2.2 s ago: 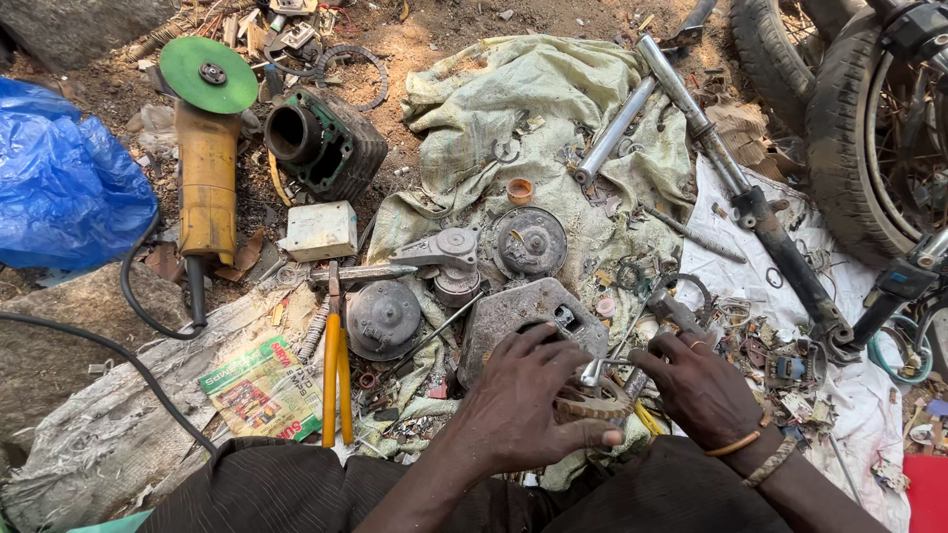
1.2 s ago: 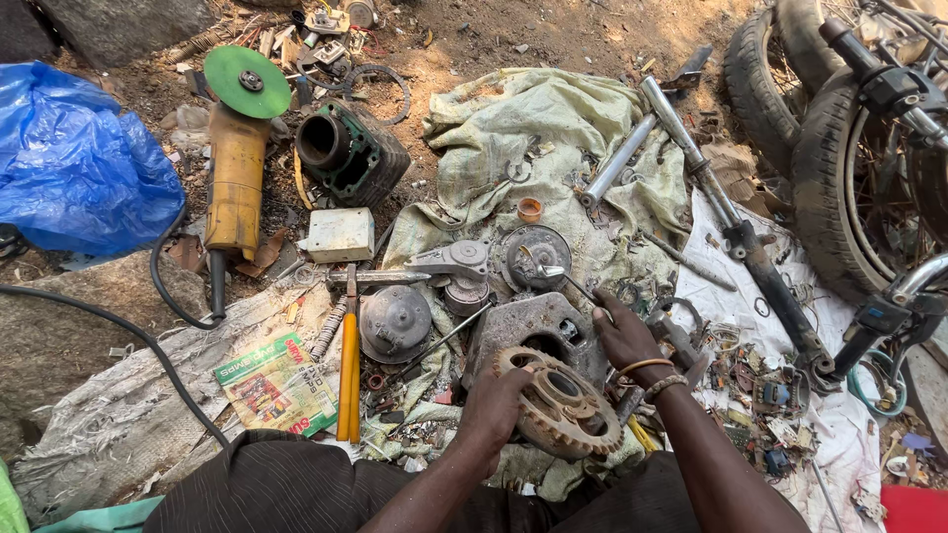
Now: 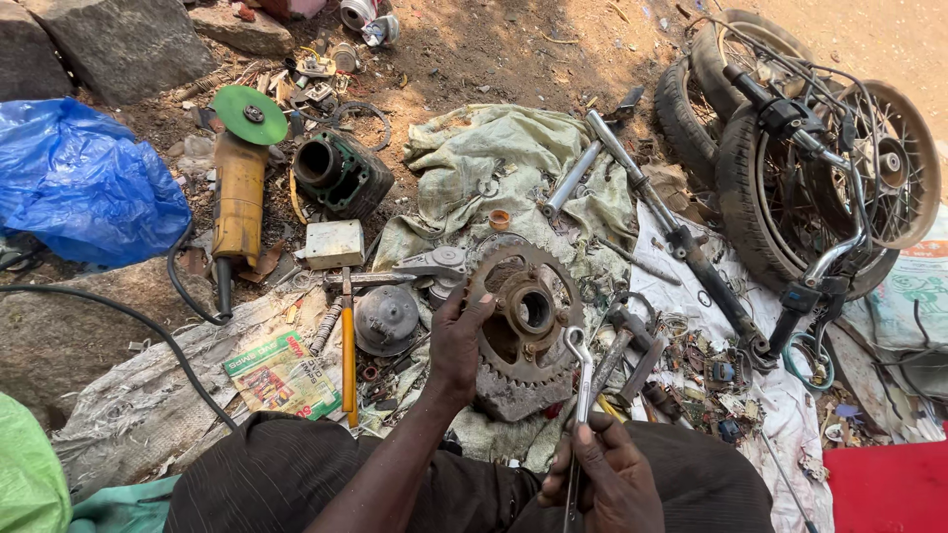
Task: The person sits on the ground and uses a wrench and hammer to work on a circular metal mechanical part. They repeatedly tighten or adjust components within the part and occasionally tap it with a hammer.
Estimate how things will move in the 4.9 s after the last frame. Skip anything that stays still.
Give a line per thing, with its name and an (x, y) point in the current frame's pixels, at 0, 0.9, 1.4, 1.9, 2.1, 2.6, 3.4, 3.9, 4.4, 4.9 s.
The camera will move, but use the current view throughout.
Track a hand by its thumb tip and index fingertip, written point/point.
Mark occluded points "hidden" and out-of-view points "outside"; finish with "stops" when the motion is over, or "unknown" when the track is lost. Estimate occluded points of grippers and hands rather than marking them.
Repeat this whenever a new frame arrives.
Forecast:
rusty toothed sprocket with hub: (523, 314) (530, 356) (502, 312) (518, 343) (517, 345) (521, 341) (523, 321) (522, 340) stops
silver ring wrench: (579, 422) (572, 389) (582, 382) (576, 448) (544, 453) (513, 450) (559, 343) (547, 454) (535, 450) (546, 273)
left hand: (487, 299)/(496, 278) (525, 323)/(521, 314) (498, 310)/(482, 306) (502, 338)/(493, 351) (486, 311)/(478, 329) (496, 305)/(488, 317) (498, 310)/(487, 315) (502, 320)/(489, 300) (504, 312)/(492, 293) (503, 302)/(497, 288)
right hand: (585, 426)/(576, 419) (594, 391)/(593, 388) (602, 401)/(607, 398) (587, 439)/(582, 443) (553, 444)/(547, 446) (520, 441)/(511, 447) (525, 397)/(533, 376) (553, 456)/(544, 463) (537, 449)/(528, 456) (548, 338)/(561, 329)

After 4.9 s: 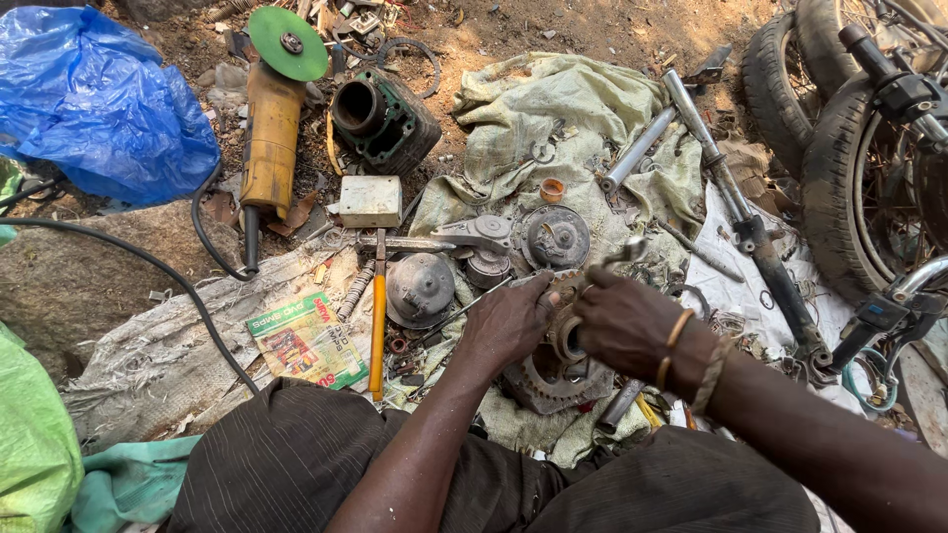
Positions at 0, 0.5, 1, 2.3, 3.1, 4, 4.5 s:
rusty toothed sprocket with hub: (564, 335) (568, 327) (575, 334) (589, 317) (583, 338) (576, 343) (574, 341)
silver ring wrench: (607, 264) (650, 386) (551, 456) (555, 302) (649, 411) (627, 349) (634, 436)
left hand: (555, 293)/(548, 273) (554, 288)/(542, 272) (559, 296)/(543, 279) (555, 301)/(556, 298) (574, 313)/(561, 315) (555, 309)/(548, 280) (560, 303)/(542, 294)
right hand: (599, 338)/(617, 329) (660, 399)/(644, 380) (558, 459)/(548, 459) (580, 366)/(591, 364) (588, 423)/(639, 426) (647, 321)/(651, 320) (650, 471)/(665, 456)

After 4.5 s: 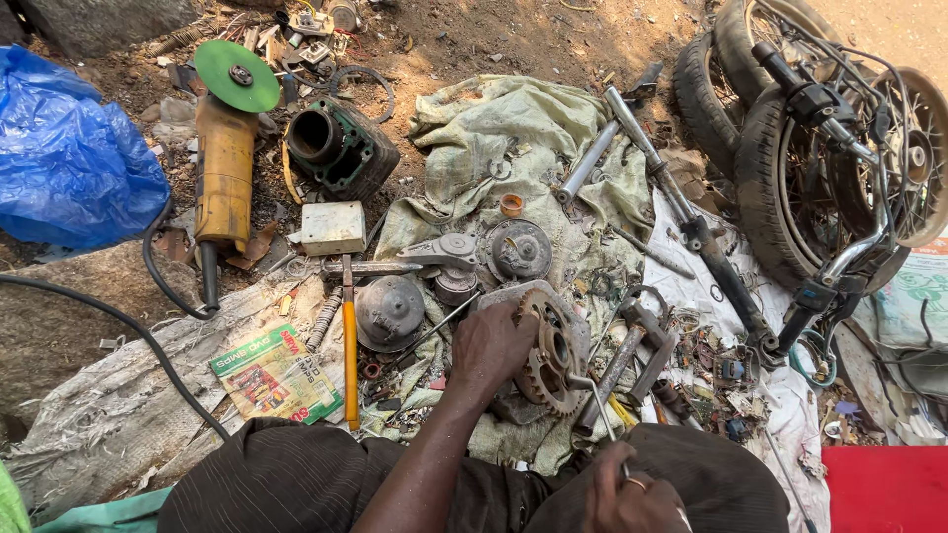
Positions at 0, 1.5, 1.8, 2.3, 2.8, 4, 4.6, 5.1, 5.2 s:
rusty toothed sprocket with hub: (548, 349) (524, 350) (532, 359) (544, 379) (547, 371) (502, 354) (502, 354) (531, 363) (531, 363)
silver ring wrench: (612, 437) (614, 464) (608, 465) (584, 477) (578, 487) (467, 357) (557, 411) (553, 446) (533, 447)
left hand: (531, 314)/(514, 306) (559, 398)/(577, 377) (612, 405)/(615, 394) (564, 344)/(565, 353) (577, 368)/(569, 365) (486, 276)/(496, 315) (556, 347)/(527, 383) (492, 315)/(476, 325) (492, 317)/(475, 326)
right hand: (630, 469)/(642, 454) (610, 483)/(592, 496) (618, 489)/(591, 485) (581, 484)/(567, 486) (581, 487)/(561, 484) (579, 402)/(572, 389) (555, 459)/(543, 450) (562, 491)/(545, 494) (543, 483)/(525, 488)

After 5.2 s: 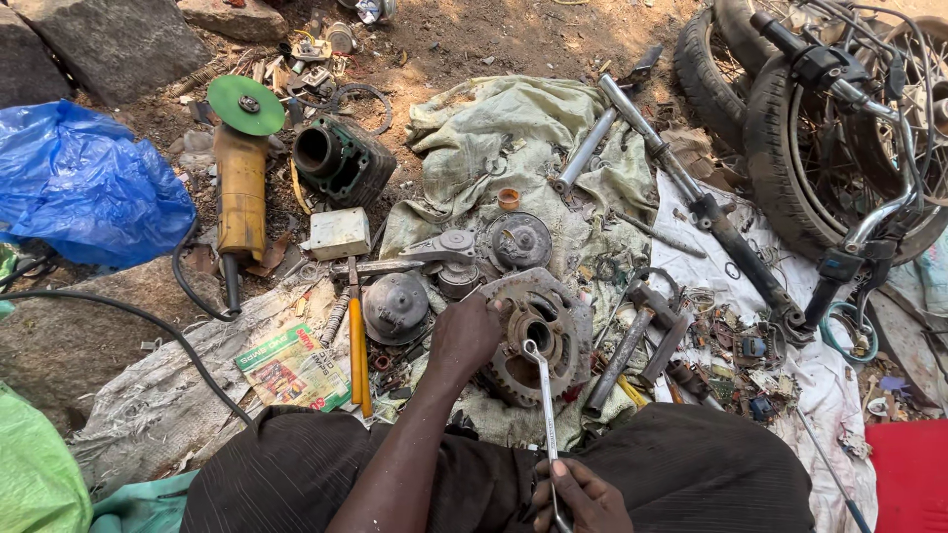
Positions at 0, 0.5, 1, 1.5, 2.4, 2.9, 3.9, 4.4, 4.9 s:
rusty toothed sprocket with hub: (527, 341) (524, 344) (538, 347) (599, 339) (581, 327) (577, 331) (596, 331) (597, 338) (592, 343)
silver ring wrench: (550, 429) (544, 432) (547, 443) (661, 366) (650, 290) (637, 301) (650, 305) (647, 302) (646, 311)
flat dark metal bar: (665, 349) (665, 349) (665, 349) (665, 349) (665, 349) (665, 349) (665, 349) (742, 324) (745, 271)
left hand: (497, 304)/(483, 315) (499, 312)/(486, 330) (513, 369)/(539, 344) (570, 343)/(587, 309) (589, 352)/(560, 302) (604, 367)/(563, 315) (584, 367)/(578, 313) (579, 360)/(575, 313) (592, 358)/(587, 310)
right hand: (560, 463)/(544, 469) (545, 456)/(532, 472) (557, 459)/(542, 462) (778, 383)/(686, 368) (699, 275)/(685, 261) (678, 271)/(670, 260) (677, 332)/(684, 335) (718, 349)/(737, 338) (741, 330)/(750, 325)

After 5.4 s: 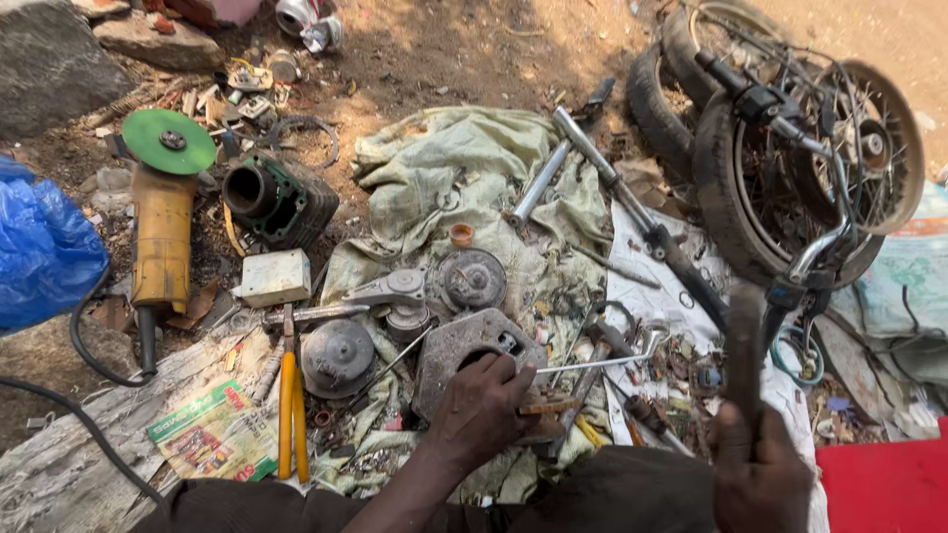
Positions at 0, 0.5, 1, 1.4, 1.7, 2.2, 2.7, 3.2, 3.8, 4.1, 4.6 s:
rusty toothed sprocket with hub: (542, 416) (540, 409) (542, 412) (538, 411) (538, 409) (534, 403) (538, 412) (530, 399) (495, 398) (493, 389) (493, 388)
silver ring wrench: (595, 364) (540, 358) (556, 356) (568, 355) (585, 381) (573, 365) (566, 401) (645, 383) (575, 478) (544, 480) (516, 492)
flat dark metal bar: (744, 363) (673, 382) (629, 360) stops
left hand: (549, 422)/(531, 366) (536, 421)/(511, 402) (548, 427)/(528, 355) (559, 433)/(523, 366) (550, 427)/(525, 373) (548, 416)/(514, 372) (542, 422)/(519, 378) (522, 411)/(518, 390) (503, 421)/(484, 355) (495, 396)/(474, 367) (501, 402)/(478, 358)
right hand: (725, 404)/(725, 413) (653, 421)/(641, 429) (555, 396)/(544, 363) (613, 354)/(585, 338) (641, 393)/(609, 362) (628, 383)/(624, 370) (589, 411)/(572, 388) (645, 418)/(647, 407) (592, 530)/(596, 510) outside/(550, 532) (524, 496)/(507, 509)

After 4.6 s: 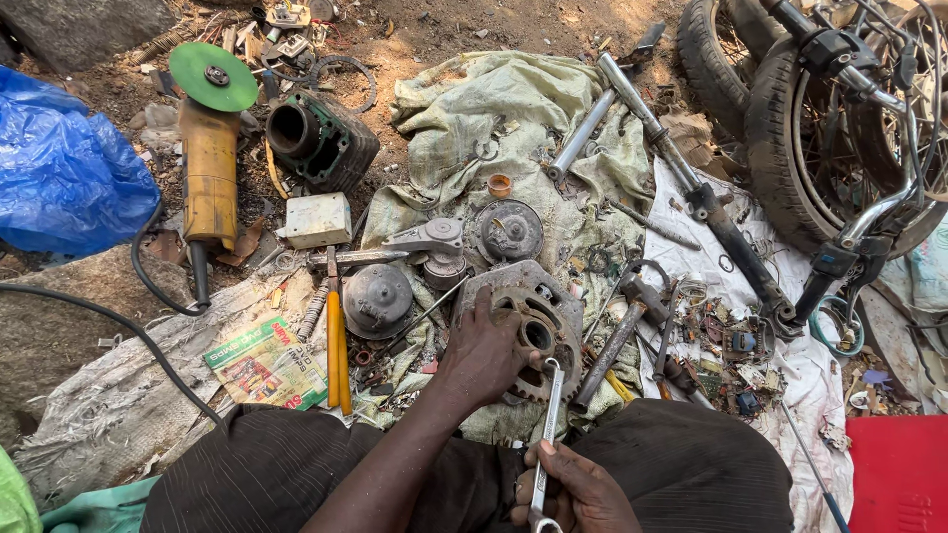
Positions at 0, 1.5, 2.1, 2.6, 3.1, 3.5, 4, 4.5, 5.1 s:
silver ring wrench: (547, 444) hidden (537, 436) (645, 406) (540, 315) (686, 381) (626, 455) (584, 441) (594, 422)
left hand: (538, 358)/(517, 314) (506, 307)/(490, 291) (502, 311)/(487, 291) (503, 310)/(491, 291) (504, 303)/(496, 296) (525, 316)/(534, 293) (541, 369)/(561, 371) (567, 356)/(558, 353) (563, 357)/(564, 353)

